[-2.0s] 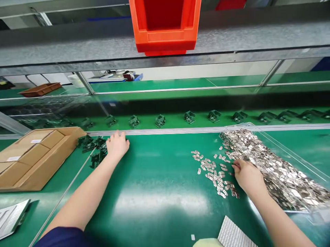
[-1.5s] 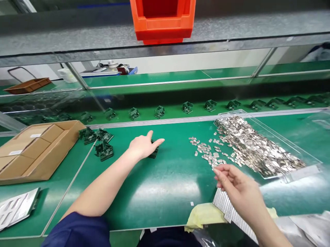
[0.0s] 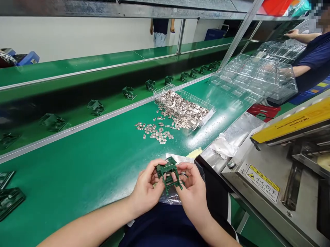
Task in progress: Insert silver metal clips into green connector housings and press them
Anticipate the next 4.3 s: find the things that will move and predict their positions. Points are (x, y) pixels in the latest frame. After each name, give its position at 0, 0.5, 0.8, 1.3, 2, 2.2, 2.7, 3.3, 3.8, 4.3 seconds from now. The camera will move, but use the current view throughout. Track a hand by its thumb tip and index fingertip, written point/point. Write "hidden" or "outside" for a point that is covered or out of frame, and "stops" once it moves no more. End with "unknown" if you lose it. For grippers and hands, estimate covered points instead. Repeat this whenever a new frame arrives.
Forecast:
green connector housing: (169, 174) (173, 179) (179, 178) (189, 151) (188, 153) (187, 152) (187, 151) (183, 147) (198, 166) (265, 211)
left hand: (166, 176)/(166, 164) (171, 181)/(170, 169) (177, 175)/(177, 164) (195, 156)/(188, 148) (191, 155)/(185, 147) (191, 155)/(185, 147) (189, 154)/(184, 146) (189, 151)/(180, 145) (197, 171)/(194, 158) (259, 209)/(272, 195)
right hand: (173, 174)/(177, 170) (178, 178)/(184, 180) (189, 179)/(191, 180) (182, 176)/(176, 183) (181, 179)/(178, 185) (183, 181)/(179, 189) (186, 173)/(183, 181) (201, 176)/(195, 173) (198, 167)/(197, 169) (265, 235)/(281, 198)

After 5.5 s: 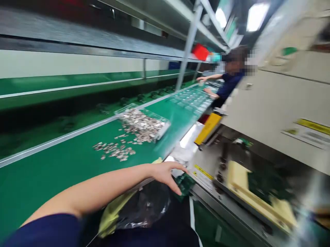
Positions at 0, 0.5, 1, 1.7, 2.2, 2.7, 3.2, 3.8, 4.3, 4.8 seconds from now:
green connector housing: (183, 185) (182, 176) (96, 111) (105, 110) stops
green connector housing: (95, 113) (95, 113) (95, 113) (55, 143) (52, 180) (91, 163) (133, 172) (135, 177) (133, 179) (140, 184)
left hand: (181, 197)/(190, 176) (168, 180)/(181, 166) (100, 112)/(87, 106) (63, 144)/(56, 136) (46, 197)/(31, 169) (94, 172)/(88, 160) (131, 181)/(129, 165) (130, 182)/(130, 169) (132, 181)/(131, 172) (138, 184)/(139, 172)

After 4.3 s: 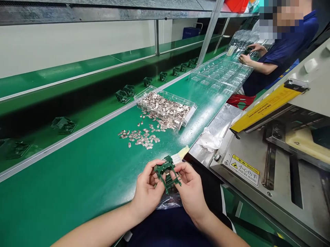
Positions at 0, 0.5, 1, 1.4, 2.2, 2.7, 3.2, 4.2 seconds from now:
green connector housing: (168, 173) (175, 177) (175, 157) (175, 156) (176, 156) (171, 154) (182, 173) hidden
left hand: (166, 175)/(164, 165) (172, 177)/(172, 165) (177, 161)/(175, 151) (175, 161)/(174, 150) (175, 161)/(174, 150) (175, 157)/(169, 148) (181, 177)/(178, 164) outside
right hand: (169, 173)/(174, 173) (180, 177)/(183, 177) (173, 176)/(169, 185) (172, 176)/(169, 186) (172, 178)/(172, 185) (189, 181)/(183, 172) (187, 176)/(186, 176) unknown

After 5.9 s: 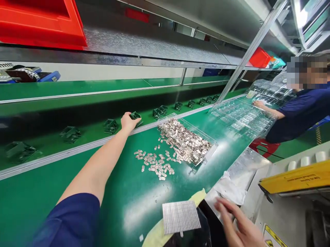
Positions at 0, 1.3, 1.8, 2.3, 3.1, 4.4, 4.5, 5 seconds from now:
green connector housing: (111, 126) (103, 189) outside outside (173, 246) (190, 199) stops
left hand: (142, 120)/(134, 115) (109, 200)/(106, 165) outside/(163, 220) outside/(167, 224) (164, 246)/(167, 227) (197, 207)/(189, 193) stops
right hand: (209, 199)/(205, 193) (164, 199)/(163, 199) (167, 241)/outside (170, 242)/outside (172, 243)/outside (183, 233)/(175, 242) (182, 232)/(175, 244) (183, 233)/(177, 244)

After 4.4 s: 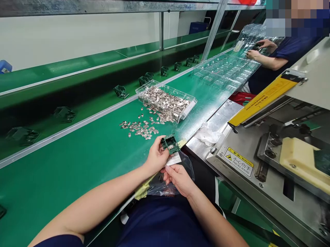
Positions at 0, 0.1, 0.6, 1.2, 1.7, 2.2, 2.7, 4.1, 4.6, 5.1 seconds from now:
green connector housing: hidden hidden hidden hidden outside outside outside (209, 169) (216, 161) (109, 90)
green connector housing: (170, 144) (171, 145) (172, 146) (171, 146) (170, 150) (175, 161) (193, 169) (324, 182) hidden hidden
left hand: (175, 147)/(169, 140) (175, 148)/(169, 140) (174, 148)/(169, 140) (175, 147)/(169, 140) (169, 153)/(165, 145) (169, 166)/(168, 154) (193, 175)/(196, 163) (215, 177)/(224, 160) (214, 166)/(222, 151) (112, 89)/(103, 86)
right hand: (166, 166)/(163, 174) (166, 166)/(163, 175) (167, 167)/(165, 175) (171, 166)/(171, 174) (182, 162)/(179, 162) (174, 164)/(172, 164) (200, 171)/(207, 163) outside unknown

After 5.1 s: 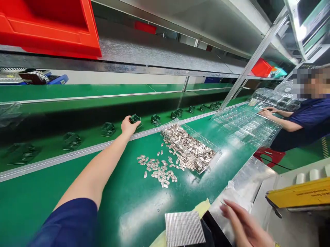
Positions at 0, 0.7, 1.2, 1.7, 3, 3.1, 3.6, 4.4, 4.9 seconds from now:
green connector housing: (108, 130) (112, 131) (109, 180) (136, 198) outside outside (191, 211) (191, 209) (196, 232)
silver metal clip: hidden hidden (171, 169) (167, 225) hidden hidden hidden hidden hidden
left hand: (141, 122)/(133, 118) (111, 130)/(112, 124) (108, 200)/(99, 162) (138, 217)/(135, 186) outside/(167, 233) outside/(170, 236) (199, 222)/(189, 203) (195, 215)/(187, 196) (195, 238)/(193, 216)

